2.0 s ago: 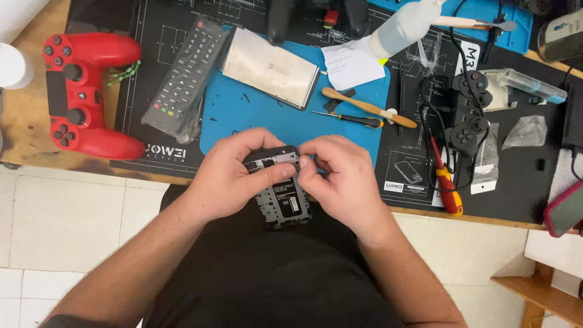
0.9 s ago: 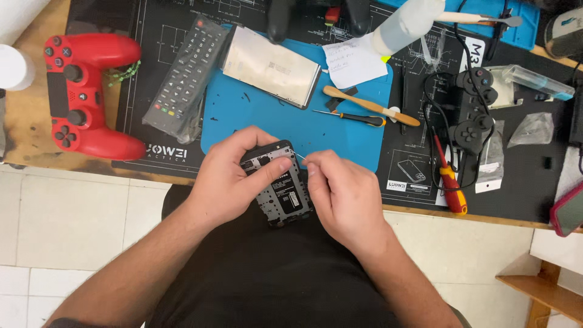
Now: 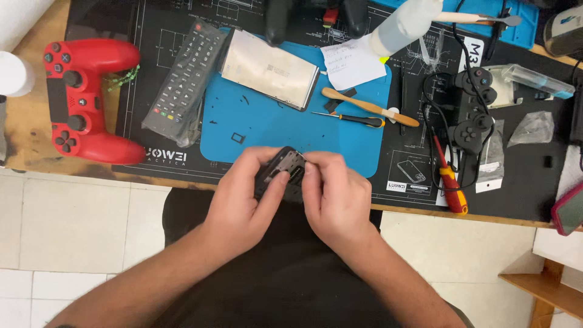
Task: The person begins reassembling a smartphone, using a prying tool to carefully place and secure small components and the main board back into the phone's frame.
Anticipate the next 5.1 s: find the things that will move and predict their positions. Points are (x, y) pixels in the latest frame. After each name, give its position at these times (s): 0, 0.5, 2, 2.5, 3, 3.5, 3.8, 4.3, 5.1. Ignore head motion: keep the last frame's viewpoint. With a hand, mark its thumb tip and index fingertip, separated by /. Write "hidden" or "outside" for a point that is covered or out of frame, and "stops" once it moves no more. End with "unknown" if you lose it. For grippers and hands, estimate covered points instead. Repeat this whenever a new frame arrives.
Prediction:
opened black smartphone: (282, 175) (320, 161) (304, 136) (307, 145) (313, 150) (318, 157) (319, 158) (314, 155) (317, 160)
thin metal prying tool: (304, 162) (305, 185) (304, 180) (299, 186) (297, 193) (301, 193) (301, 189) (301, 192) (299, 187)
left hand: (281, 172)/(285, 155) (290, 181)/(307, 159) (289, 171)/(307, 154) (284, 175)/(304, 158) (284, 177)/(308, 164) (289, 179)/(313, 163) (288, 178)/(310, 160) (286, 179)/(308, 165) (290, 178)/(309, 159)
right hand: (314, 164)/(304, 158) (318, 192)/(315, 186) (316, 187)/(306, 178) (308, 188)/(300, 182) (309, 194)/(296, 193) (313, 189)/(297, 192) (316, 186)/(298, 189) (319, 189)/(301, 196) (319, 189)/(303, 192)

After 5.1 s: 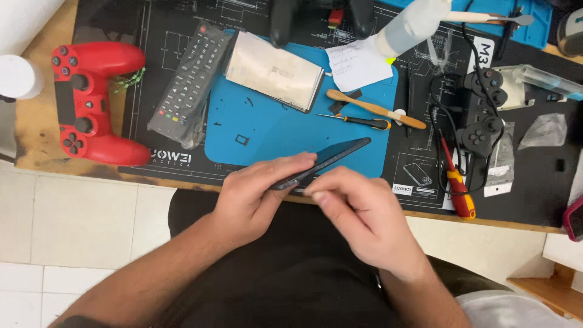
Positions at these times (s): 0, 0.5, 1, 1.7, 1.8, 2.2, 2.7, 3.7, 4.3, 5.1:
opened black smartphone: (319, 162) (319, 165) (320, 164) (305, 165) (302, 162) (299, 162) (304, 162) (306, 161) (303, 160) (296, 158)
thin metal prying tool: (301, 190) (305, 178) (303, 175) (305, 166) (303, 162) (300, 155) (298, 154) (303, 153) (302, 152) (298, 154)
left hand: (292, 180)/(311, 161) (291, 182)/(306, 160) (295, 180)/(310, 159) (296, 174)/(312, 154) (295, 171)/(308, 152) (291, 167)/(302, 147) stops
right hand: (320, 192)/(304, 195) (324, 184)/(310, 185) (317, 182)/(307, 185) (318, 172)/(321, 181) (317, 170)/(320, 174) (314, 154)/(311, 154) (316, 147)/(308, 151) (319, 143)/(310, 149) (322, 153)/(313, 151) (313, 157)/(307, 158)

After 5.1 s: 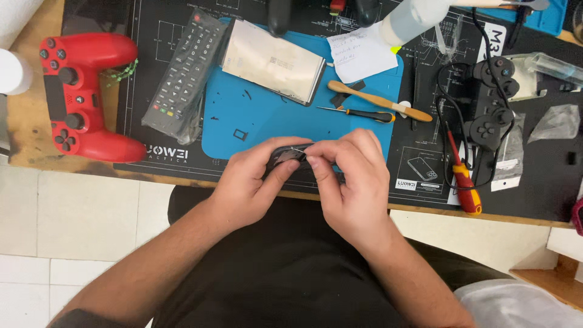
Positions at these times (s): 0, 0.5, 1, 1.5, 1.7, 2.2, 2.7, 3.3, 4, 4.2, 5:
opened black smartphone: (298, 154) (295, 154) (292, 153) (297, 154) (300, 155) (301, 154) (309, 146) (297, 156) (293, 157) (297, 155) (312, 151)
thin metal prying tool: (300, 150) (298, 150) (295, 148) (298, 145) (298, 147) (302, 151) (300, 152) (304, 158) (302, 156) (308, 158) (318, 146)
right hand: (315, 153)/(310, 154) (314, 149)/(309, 150) (310, 149)/(307, 150) (306, 142)/(310, 145) (308, 143)/(307, 145) (312, 151)/(316, 152) (305, 161)/(311, 165) (320, 158)/(323, 169) (320, 143)/(316, 155) (329, 143)/(321, 155) (335, 143)/(322, 146)

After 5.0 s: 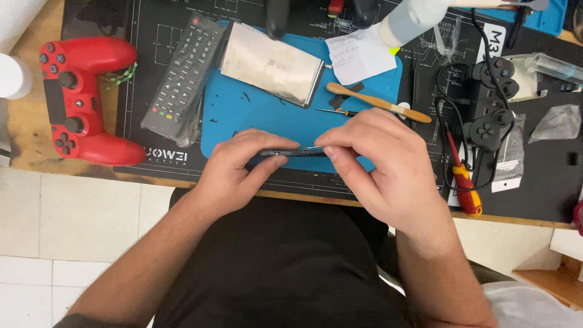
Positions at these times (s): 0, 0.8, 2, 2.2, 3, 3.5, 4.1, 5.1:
opened black smartphone: (310, 152) (306, 152) (314, 145) (320, 146) (281, 117) (316, 143) (322, 144) (326, 143)
thin metal prying tool: (314, 148) (333, 150) (408, 199) (408, 199) (380, 195) (330, 158) (306, 163) (300, 159)
left hand: (284, 159)/(295, 147) (273, 156)/(288, 148) (275, 149)/(293, 148) (276, 149)/(298, 150) (247, 124)/(258, 114) (272, 153)/(297, 145) (285, 155)/(309, 150) (278, 155)/(309, 146)
right hand: (331, 145)/(319, 147) (346, 150)/(333, 151) (420, 202)/(412, 205) (418, 202)/(410, 202) (388, 202)/(385, 208) (339, 170)/(330, 156) (319, 164)/(316, 164) (315, 160)/(315, 174)

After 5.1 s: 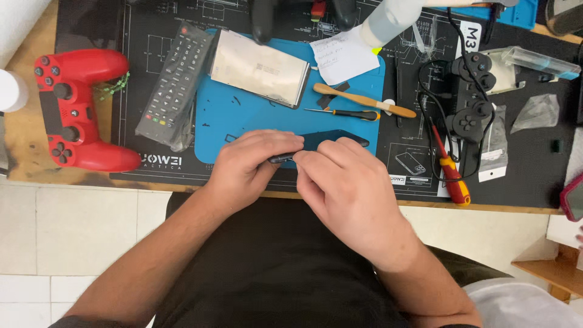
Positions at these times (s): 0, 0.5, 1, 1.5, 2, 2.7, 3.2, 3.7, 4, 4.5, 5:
opened black smartphone: (315, 142) (317, 142) (316, 142) (310, 141) (293, 120) (294, 133) (299, 137) (302, 148) (299, 157) (285, 149) (281, 150)
thin metal prying tool: (290, 158) (298, 159) (290, 159) (322, 164) (323, 156) (308, 141) (294, 148) (304, 156) (320, 177) hidden hidden
left hand: (270, 156)/(299, 145) (273, 153)/(300, 147) (266, 159)/(300, 147) (275, 149)/(294, 143) (265, 127)/(270, 115) (269, 137)/(274, 123) (277, 142)/(282, 128) (283, 147)/(291, 141) (287, 156)/(296, 148) (270, 150)/(279, 140) (270, 141)/(278, 138)
right hand: (304, 157)/(305, 171) (311, 159)/(309, 162) (301, 160)/(302, 170) (333, 163)/(326, 162) (336, 159)/(326, 158) (322, 147)/(309, 147) (310, 153)/(300, 148) (319, 157)/(310, 155) (293, 163)/(323, 174) (289, 146)/(322, 168) (287, 138)/(320, 159)

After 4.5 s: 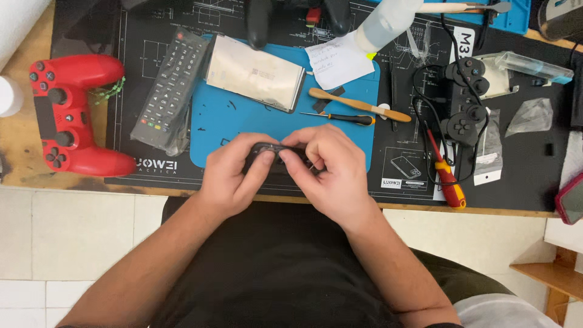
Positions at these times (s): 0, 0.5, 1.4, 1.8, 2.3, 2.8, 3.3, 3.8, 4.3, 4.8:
thin metal prying tool: hidden hidden (299, 140) hidden hidden hidden (327, 135) (329, 132) stops
left hand: (266, 154)/(275, 145) (266, 145)/(275, 142) (255, 136)/(256, 128) (281, 150)/(285, 148) (186, 229)/(181, 230) (233, 196)/(235, 182) (263, 183)/(252, 128) (283, 187)/(276, 133) (272, 158)/(263, 148) (286, 178)/(276, 133)
right hand: (285, 150)/(317, 173) (284, 143)/(315, 164) (316, 133)/(303, 137) (296, 152)/(296, 168) (336, 150)/(324, 155) (340, 147)/(338, 134) (341, 140)/(330, 140) (343, 138)/(338, 134) (346, 133)/(341, 128) (348, 131)/(337, 131)

